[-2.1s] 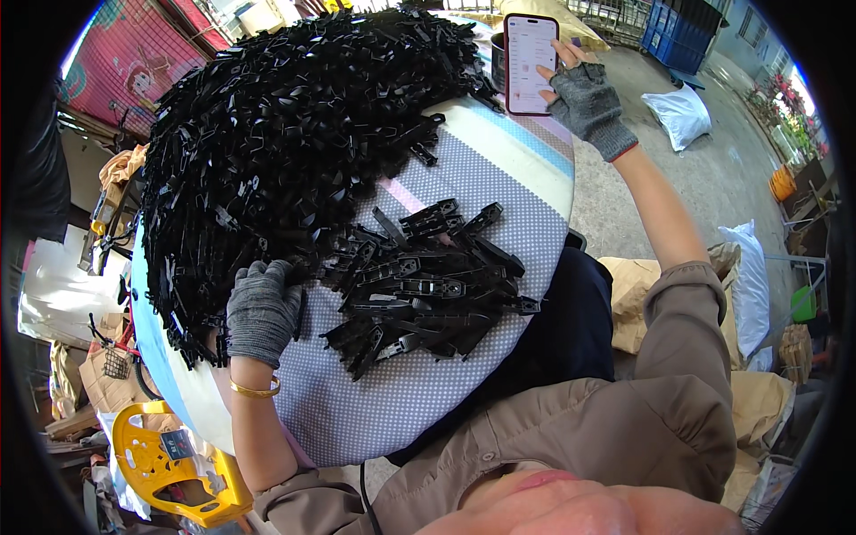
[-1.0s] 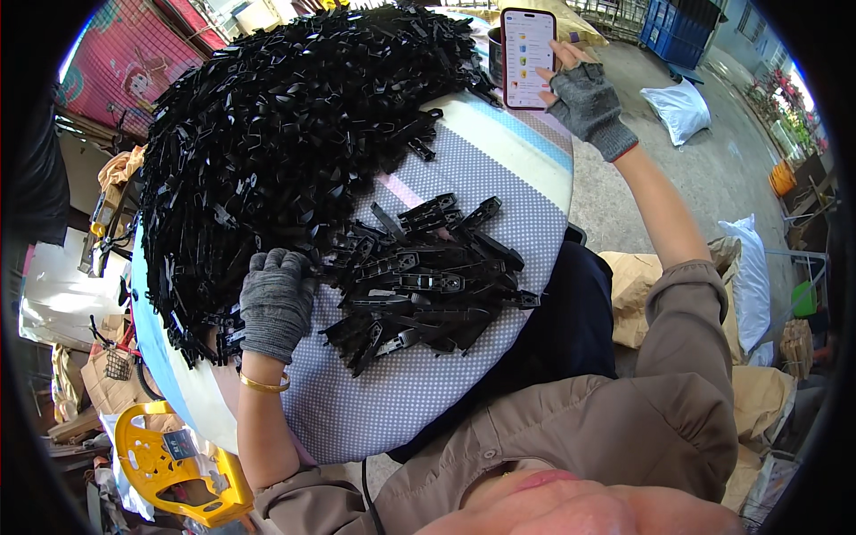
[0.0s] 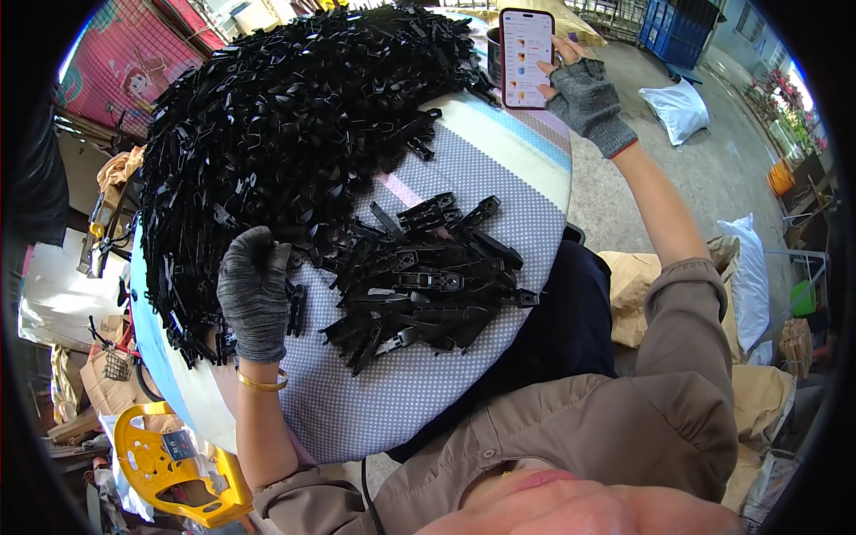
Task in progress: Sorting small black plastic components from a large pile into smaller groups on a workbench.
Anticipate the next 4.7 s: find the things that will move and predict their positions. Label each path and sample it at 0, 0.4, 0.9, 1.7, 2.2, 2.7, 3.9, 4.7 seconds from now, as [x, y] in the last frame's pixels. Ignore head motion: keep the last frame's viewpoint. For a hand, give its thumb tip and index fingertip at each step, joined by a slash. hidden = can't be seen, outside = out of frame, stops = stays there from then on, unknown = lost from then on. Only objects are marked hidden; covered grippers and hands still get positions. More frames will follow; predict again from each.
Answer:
black plastic clip: hidden [309, 251] [313, 240] [342, 213] [341, 216] [351, 237] hidden hidden
right hand: [546, 87]/[546, 65] [441, 156]/[445, 137] [385, 167]/[386, 160] [342, 183]/[334, 187] [346, 193]/[339, 197] [342, 237]/[338, 219] [562, 72]/[554, 46] [554, 75]/[549, 56]

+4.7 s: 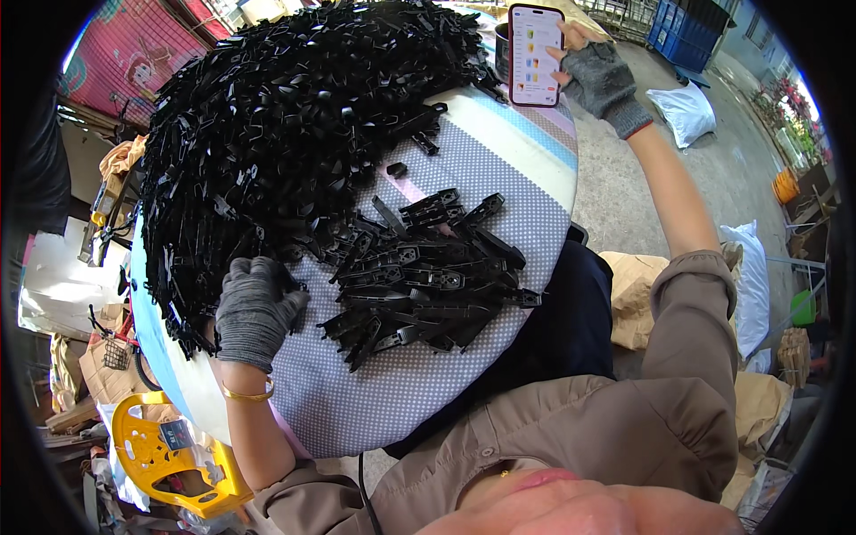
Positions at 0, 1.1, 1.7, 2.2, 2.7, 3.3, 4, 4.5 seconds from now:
black plastic clip: hidden hidden [234, 231] [293, 226] [324, 230] [306, 228] [338, 211] [320, 220]
left hand: [290, 296]/[271, 275] [254, 246]/[252, 221] [224, 241]/[223, 221] [262, 236]/[269, 210] [299, 244]/[307, 222] [282, 232]/[305, 213] [332, 236]/[334, 214] [315, 239]/[303, 206]
right hand: [556, 70]/[551, 51] [561, 80]/[557, 58] [556, 69]/[551, 47] [392, 155]/[393, 130] [342, 171]/[340, 160] [323, 219]/[313, 202] [326, 198]/[326, 201] [325, 207]/[322, 207]

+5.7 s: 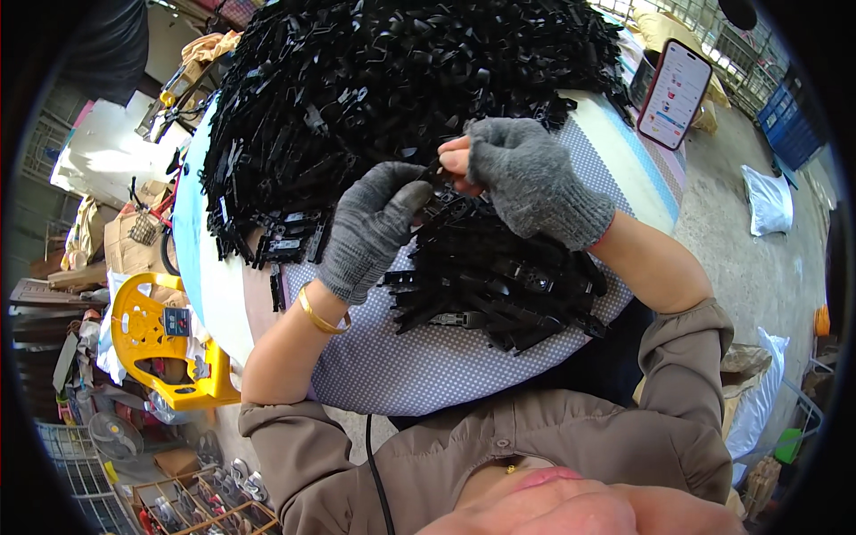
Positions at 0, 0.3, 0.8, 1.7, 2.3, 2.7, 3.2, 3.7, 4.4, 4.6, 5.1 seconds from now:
black plastic clip: [436, 174] [444, 197] [458, 237] hidden hidden hidden hidden hidden hidden hidden hidden
black plastic clip: hidden hidden hidden hidden hidden hidden hidden [391, 165] [434, 191] [432, 179] [437, 181]
left hand: [422, 186]/[428, 179] [448, 218]/[451, 202] [438, 237]/[440, 214] [437, 240]/[440, 220] [347, 170]/[324, 148] [328, 187]/[320, 162] [343, 165]/[344, 148] [369, 177]/[382, 156] [425, 219]/[432, 190] [412, 197]/[422, 175] [414, 195]/[425, 180]
right hand: [448, 145]/[441, 153] [412, 158]/[410, 182] [588, 131]/[592, 112] [688, 113]/[690, 91] [688, 108]/[690, 82] [685, 109]/[688, 83] [529, 148]/[536, 118] [491, 147]/[499, 123] [438, 178]/[433, 172] [441, 153]/[441, 168] [440, 159]/[446, 178]

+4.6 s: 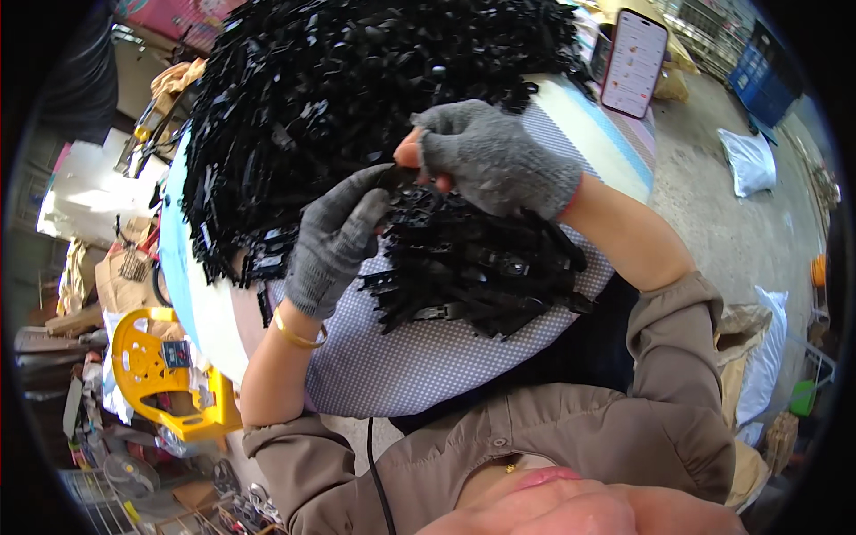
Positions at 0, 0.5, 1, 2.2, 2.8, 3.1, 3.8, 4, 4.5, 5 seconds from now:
black plastic clip: hidden hidden hidden hidden hidden [339, 171] [369, 188] [377, 184] [389, 172] [409, 176]
left hand: [381, 197]/[390, 175] [383, 194]/[394, 179] [428, 228]/[429, 209] [322, 221]/[317, 202] [312, 185]/[317, 164] [329, 185]/[335, 163] [355, 200]/[361, 180] [359, 196]/[365, 176] [369, 190]/[382, 168] [398, 215]/[400, 182]
right hand: [404, 150]/[406, 165] [404, 156]/[412, 174] [363, 168]/[359, 210] [655, 74]/[655, 52] [645, 88]/[639, 66] [664, 61]/[665, 38] [479, 128]/[475, 112] [474, 128]/[472, 110] [407, 163]/[431, 148] [400, 153]/[394, 152]

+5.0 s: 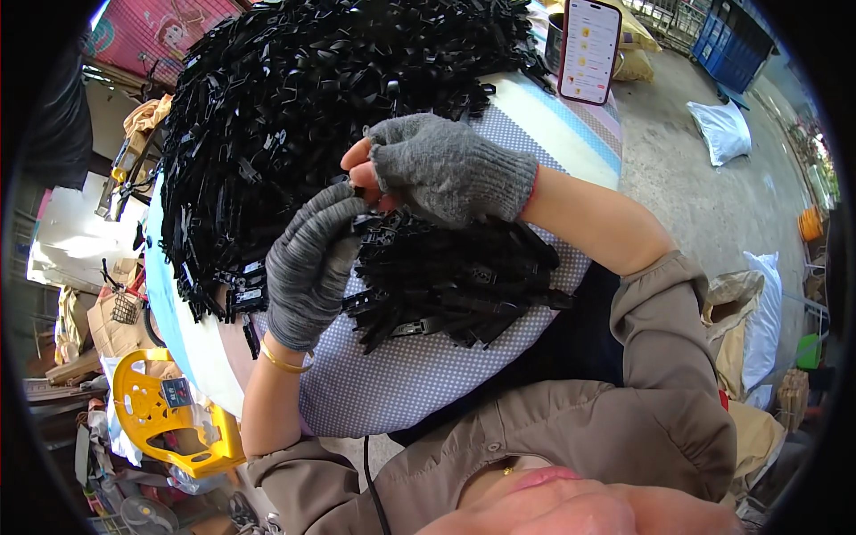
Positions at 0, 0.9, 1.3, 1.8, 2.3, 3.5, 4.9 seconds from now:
black plastic clip: hidden hidden hidden hidden hidden [358, 188] [445, 263]
left hand: [360, 237]/[358, 205] [346, 217]/[356, 201] [352, 218]/[360, 208] [401, 240]/[402, 217] [359, 236]/[350, 210] [344, 211]/[344, 188] [435, 292]/[421, 246]
right hand: [354, 176]/[350, 175] [373, 170]/[369, 172] [372, 176]/[372, 182] [335, 159]/[331, 216] [460, 114]/[462, 104] [374, 180]/[372, 176] [432, 108]/[440, 101]

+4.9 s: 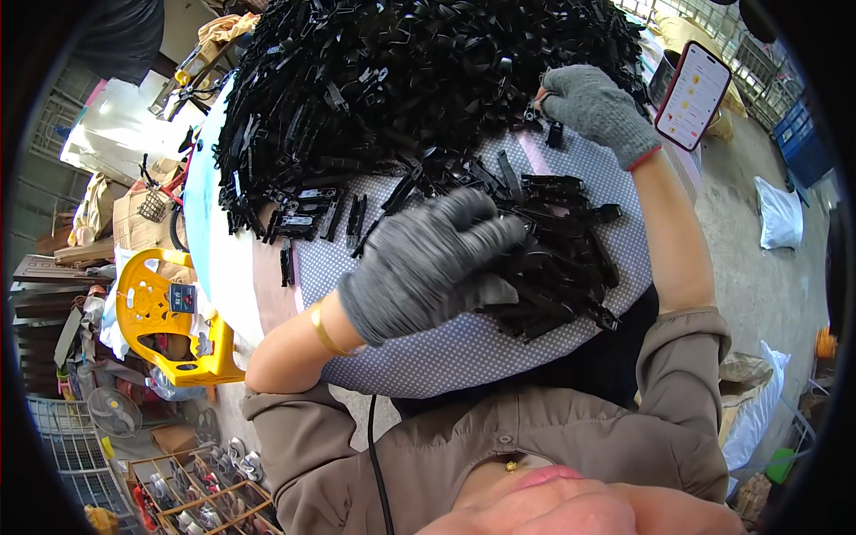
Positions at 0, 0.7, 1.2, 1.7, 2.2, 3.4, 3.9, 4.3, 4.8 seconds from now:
black plastic clip: hidden [416, 154] [473, 162] [493, 175] [521, 239] hidden hidden hidden hidden
black plastic clip: hidden hidden hidden hidden hidden [421, 144] [470, 158] [468, 160] [476, 171]
left hand: [505, 272]/[506, 223] [424, 173]/[418, 151] [455, 182]/[462, 164] [467, 191]/[476, 177] [498, 243]/[501, 210] [407, 153]/[419, 139] [450, 176]/[454, 160] [448, 173]/[451, 161] [453, 183]/[463, 175]
right hand: [540, 96]/[546, 93] [501, 113]/[497, 110] [483, 138]/[473, 139] [482, 119]/[466, 145] [533, 104]/[519, 106] [533, 124]/[541, 114] [488, 135]/[478, 133] [479, 142]/[468, 141] [476, 118]/[466, 143]

